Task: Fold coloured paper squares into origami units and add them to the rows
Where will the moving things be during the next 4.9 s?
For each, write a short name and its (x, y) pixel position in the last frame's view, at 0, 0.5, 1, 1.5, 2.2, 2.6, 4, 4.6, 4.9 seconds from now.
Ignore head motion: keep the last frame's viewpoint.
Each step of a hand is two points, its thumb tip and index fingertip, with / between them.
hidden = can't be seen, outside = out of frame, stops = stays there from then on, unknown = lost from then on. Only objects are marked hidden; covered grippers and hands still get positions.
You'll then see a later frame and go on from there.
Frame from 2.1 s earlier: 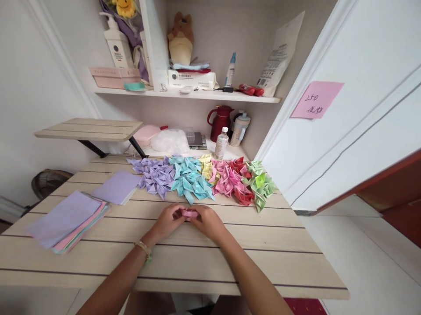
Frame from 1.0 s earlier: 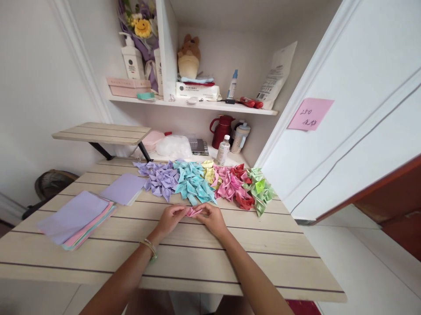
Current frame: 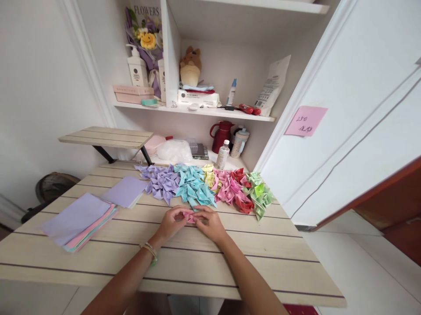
pink origami unit: (189, 217) (191, 218) (192, 219) (192, 222) (192, 221) (191, 219) (194, 210) (223, 199) hidden
left hand: (191, 218)/(193, 214) (192, 220)/(193, 216) (189, 218)/(194, 215) (191, 218)/(192, 218) (191, 218)/(196, 221) (190, 215)/(192, 221) (190, 215)/(192, 208) (184, 209)/(185, 203) (185, 209)/(187, 205)
right hand: (196, 220)/(191, 217) (195, 221)/(192, 216) (196, 222)/(192, 215) (193, 228)/(191, 220) (195, 223)/(196, 222) (193, 225)/(190, 224) (198, 214)/(199, 205) (226, 201)/(227, 193) (176, 210)/(170, 202)

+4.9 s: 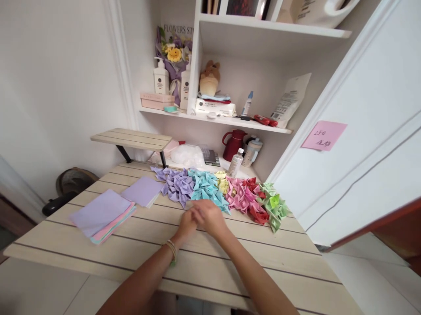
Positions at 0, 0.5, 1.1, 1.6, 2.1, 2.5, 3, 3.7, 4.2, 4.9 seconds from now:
lilac paper square: (101, 211) (100, 213) (110, 217) (116, 214) (183, 202) (213, 216) (212, 218) (201, 222) (210, 217) (213, 209)
left hand: (202, 212)/(203, 209) (201, 215)/(203, 213) (204, 218)/(205, 217) (204, 216)/(204, 214) (200, 212)/(198, 206) (204, 215)/(200, 207) (198, 210)/(198, 208) (200, 216)/(198, 204) (206, 217)/(204, 206) (210, 223)/(206, 228)
right hand: (196, 212)/(190, 204) (114, 226)/(114, 225) (133, 219)/(133, 223) (146, 211)/(148, 203) (201, 198)/(195, 193) (225, 215)/(223, 221) (227, 213)/(222, 212) (216, 231)/(209, 223) (214, 222)/(211, 219) (216, 217)/(219, 203)

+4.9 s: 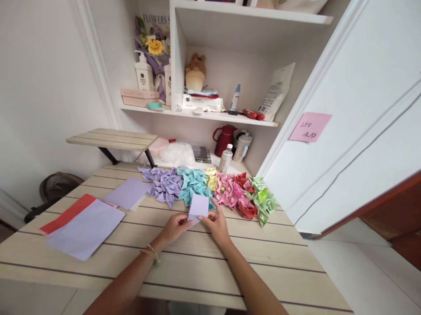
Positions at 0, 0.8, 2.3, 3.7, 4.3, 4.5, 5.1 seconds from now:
lilac paper square: (199, 209) (194, 221) (193, 217) (199, 222) (194, 219) stops
left hand: (194, 224)/(191, 229) (193, 223)/(193, 208) (194, 222)/(193, 219) (191, 226)/(197, 216) (188, 215)/(188, 213) (188, 217)/(190, 215) (193, 220)/(193, 214)
right hand: (201, 217)/(206, 203) (200, 221)/(198, 224) (199, 218)/(201, 210) (205, 218)/(199, 213) (203, 218)/(202, 215) (199, 225)/(199, 217) (197, 224)/(195, 214)

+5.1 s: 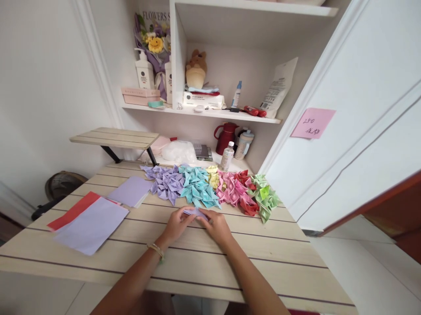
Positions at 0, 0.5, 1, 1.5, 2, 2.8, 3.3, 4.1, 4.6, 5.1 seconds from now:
left hand: (195, 216)/(195, 210) (198, 221)/(197, 210) (194, 216)/(190, 224) (196, 215)/(195, 215) (197, 219)/(196, 215) (195, 216)/(195, 214) (192, 212)/(191, 212) stops
right hand: (199, 220)/(197, 210) (202, 219)/(197, 210) (199, 223)/(195, 217) (198, 219)/(193, 219) (198, 218)/(193, 218) (205, 212)/(201, 210) (203, 213)/(202, 210) (198, 220)/(195, 214) stops

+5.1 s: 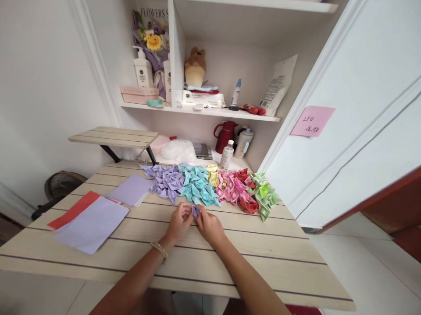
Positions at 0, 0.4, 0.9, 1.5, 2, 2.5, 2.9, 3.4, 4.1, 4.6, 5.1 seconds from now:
lilac paper square: (195, 212) (199, 213) (197, 218) (194, 218) (191, 217) (189, 215) (192, 209) (195, 201) hidden hidden hidden
lilac paper square: (92, 224) (92, 224) (92, 224) (92, 224) (92, 224) (92, 224) (92, 224) (92, 224) (87, 227) (93, 221) (189, 202)
left hand: (194, 214)/(193, 208) (195, 215)/(195, 213) (197, 216)/(198, 219) (195, 212)/(195, 217) (189, 207)/(189, 211) (183, 204)/(183, 205) (191, 209)/(189, 209) (188, 206)/(185, 201) (190, 208)/(187, 203) (190, 208)/(190, 206) (179, 202)/(178, 190)
right hand: (199, 217)/(195, 209) (204, 217)/(200, 215) (201, 215)/(199, 215) (200, 218)/(198, 219) (197, 219)/(194, 218) (190, 221)/(192, 209) (199, 216)/(198, 211) (204, 208)/(202, 207) (112, 234)/(100, 236) (117, 224)/(117, 224) (208, 204)/(203, 201)

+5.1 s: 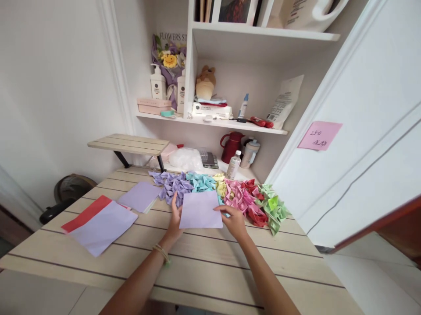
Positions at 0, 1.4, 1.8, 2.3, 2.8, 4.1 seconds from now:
lilac paper square: (201, 211) (205, 210) (206, 212) (209, 213) (211, 222) (207, 232)
left hand: (191, 210)/(189, 198) (206, 223)/(199, 211) (203, 219)/(205, 220) (204, 224)/(203, 214) (206, 222)/(203, 218) (204, 221)/(202, 219)
right hand: (219, 214)/(214, 211) (218, 221)/(217, 214) (214, 225)/(214, 220) (215, 225)/(215, 226) (217, 224)/(217, 215) (213, 234)/(211, 230)

